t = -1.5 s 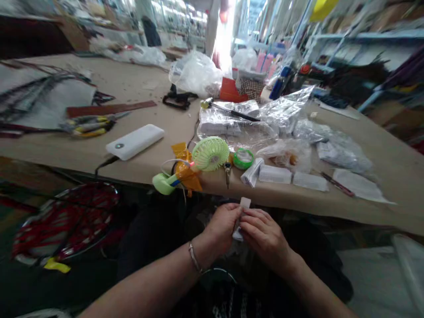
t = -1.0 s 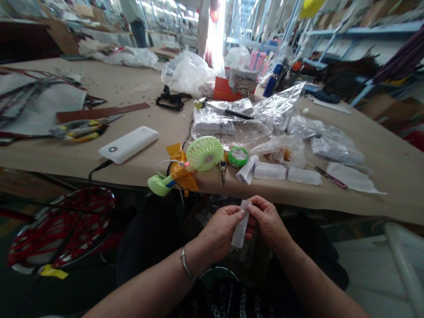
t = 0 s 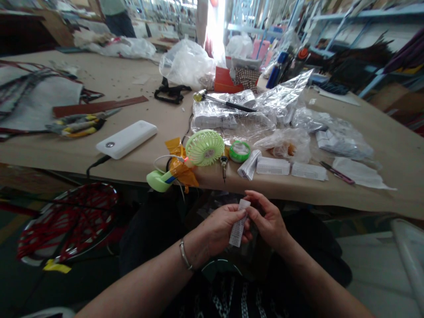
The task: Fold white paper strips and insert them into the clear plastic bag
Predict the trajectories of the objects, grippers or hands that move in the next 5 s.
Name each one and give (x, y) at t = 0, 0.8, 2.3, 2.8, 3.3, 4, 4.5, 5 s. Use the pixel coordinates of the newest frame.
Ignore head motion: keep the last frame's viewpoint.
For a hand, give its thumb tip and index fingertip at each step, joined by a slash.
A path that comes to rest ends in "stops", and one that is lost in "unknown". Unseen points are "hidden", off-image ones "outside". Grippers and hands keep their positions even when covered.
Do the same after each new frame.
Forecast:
white paper label strip: (238, 224) (235, 228) (223, 195) (223, 195) (223, 195) hidden hidden hidden
white paper label strip: hidden hidden hidden hidden hidden (251, 172) (247, 198) (244, 208)
left hand: (250, 212)/(250, 216) (250, 215)/(248, 224) (222, 188)/(226, 193) (221, 186)/(225, 191) (221, 186)/(225, 192) (226, 208)/(230, 209) (251, 192)/(251, 196) (249, 198)/(250, 199)
right hand: (248, 209)/(246, 193) (245, 212)/(237, 197) (228, 188)/(228, 191) (228, 185)/(227, 188) (228, 187)/(227, 190) (254, 184)/(250, 180) (256, 212)/(248, 206) (269, 183)/(264, 179)

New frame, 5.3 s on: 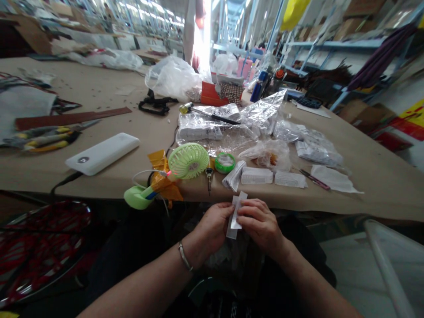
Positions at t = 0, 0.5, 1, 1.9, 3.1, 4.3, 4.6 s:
white paper label strip: (232, 221) (235, 221) (233, 223) (228, 223) (226, 239) (223, 236) (222, 229)
left hand: (243, 209)/(244, 208) (245, 211)/(244, 212) (240, 212)/(240, 212) (237, 211)/(236, 211) (239, 228)/(241, 231) (235, 222)/(237, 227) (233, 224)/(234, 227)
right hand: (242, 221)/(237, 223) (241, 232)/(235, 230) (284, 198)/(282, 188) (234, 234)/(228, 235) (232, 230)/(224, 214) (235, 221)/(233, 203) (229, 225)/(226, 206)

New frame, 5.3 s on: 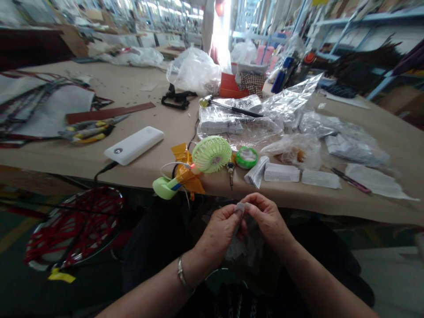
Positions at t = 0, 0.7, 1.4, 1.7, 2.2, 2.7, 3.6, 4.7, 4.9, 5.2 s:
white paper label strip: (239, 213) (231, 202) (231, 200) (231, 200) (231, 201) hidden hidden hidden hidden hidden
white paper label strip: hidden hidden hidden hidden hidden hidden (261, 182) (255, 223) stops
left hand: (245, 209)/(246, 225) (235, 203)/(238, 211) (229, 194)/(233, 197) (229, 193)/(233, 198) (229, 196)/(232, 202) (224, 211)/(229, 208) (249, 214)/(249, 220) (264, 207)/(268, 207) (264, 208)/(266, 210) (269, 214)/(272, 213)
right hand: (245, 205)/(244, 208) (235, 198)/(236, 201) (236, 193)/(234, 197) (235, 192)/(234, 195) (235, 196)/(234, 199) (251, 163)/(249, 153) (267, 196)/(260, 194) (271, 220)/(265, 221) (264, 230)/(258, 233) (264, 231)/(258, 233)

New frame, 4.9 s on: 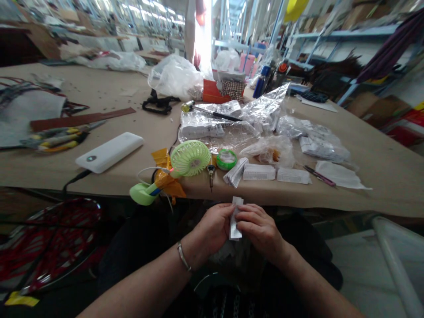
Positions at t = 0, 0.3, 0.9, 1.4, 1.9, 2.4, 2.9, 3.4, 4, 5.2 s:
white paper label strip: (235, 219) (236, 221) (234, 223) (234, 224) (229, 222) (226, 223) (231, 234) (229, 232) (226, 231) (211, 203)
left hand: (241, 207)/(243, 209) (246, 212)/(248, 211) (241, 212)/(243, 213) (241, 212)/(244, 214) (236, 211)/(236, 211) (235, 210)/(237, 212) (241, 219)/(243, 225) (239, 218)/(241, 225) (234, 215)/(238, 221) (209, 199)/(213, 202)
right hand: (241, 228)/(236, 231) (241, 228)/(236, 231) (283, 194)/(285, 183) (290, 198)/(284, 195) (235, 233)/(227, 233) (233, 238)/(225, 232) (239, 214)/(240, 217) (239, 220)/(233, 208) (236, 213)/(236, 214) (214, 198)/(215, 201)

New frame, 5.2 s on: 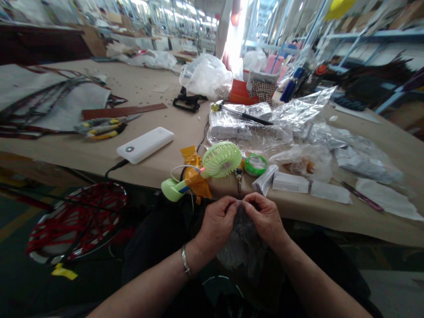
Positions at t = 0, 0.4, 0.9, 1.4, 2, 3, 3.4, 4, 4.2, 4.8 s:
white paper label strip: hidden hidden hidden hidden (269, 193) (262, 228) (267, 229) (265, 233) (264, 233) (259, 230)
left hand: (238, 204)/(242, 208) (237, 202)/(242, 205) (237, 199)/(241, 204) (237, 213)/(241, 216) (258, 221)/(260, 226) (267, 214)/(271, 217) (279, 221)/(281, 222) (273, 221)/(275, 224) (273, 221)/(274, 224) (270, 222)/(271, 221)
right hand: (244, 204)/(243, 207) (244, 201)/(242, 204) (244, 199)/(243, 202) (262, 209)/(261, 212) (274, 206)/(269, 202) (294, 207)/(287, 205) (272, 240)/(265, 242) (315, 209)/(318, 196) (330, 213)/(323, 207) (263, 239)/(257, 241)

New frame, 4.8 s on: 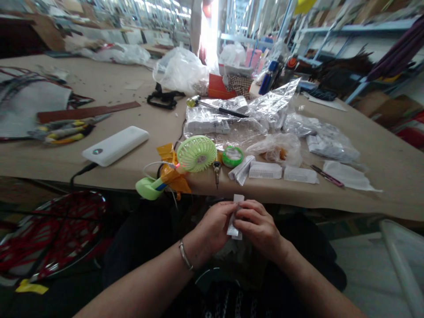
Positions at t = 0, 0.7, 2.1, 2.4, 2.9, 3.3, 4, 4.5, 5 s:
white paper label strip: (235, 217) (235, 220) (222, 219) (219, 209) (218, 201) (217, 199) (216, 198) hidden hidden
white paper label strip: hidden hidden hidden hidden hidden hidden hidden (243, 174) (240, 198)
left hand: (244, 209)/(246, 208) (242, 206)/(247, 209) (229, 209)/(231, 217) (224, 208)/(226, 219) (215, 196)/(220, 200) (214, 194)/(219, 198) (214, 193)/(219, 198) (215, 210)/(218, 204) (237, 197)/(242, 202)
right hand: (239, 225)/(234, 227) (251, 214)/(250, 203) (229, 204)/(230, 207) (224, 201)/(226, 205) (221, 194)/(221, 197) (221, 192)/(221, 195) (220, 193)/(220, 195) (244, 190)/(241, 179) (245, 212)/(237, 210)

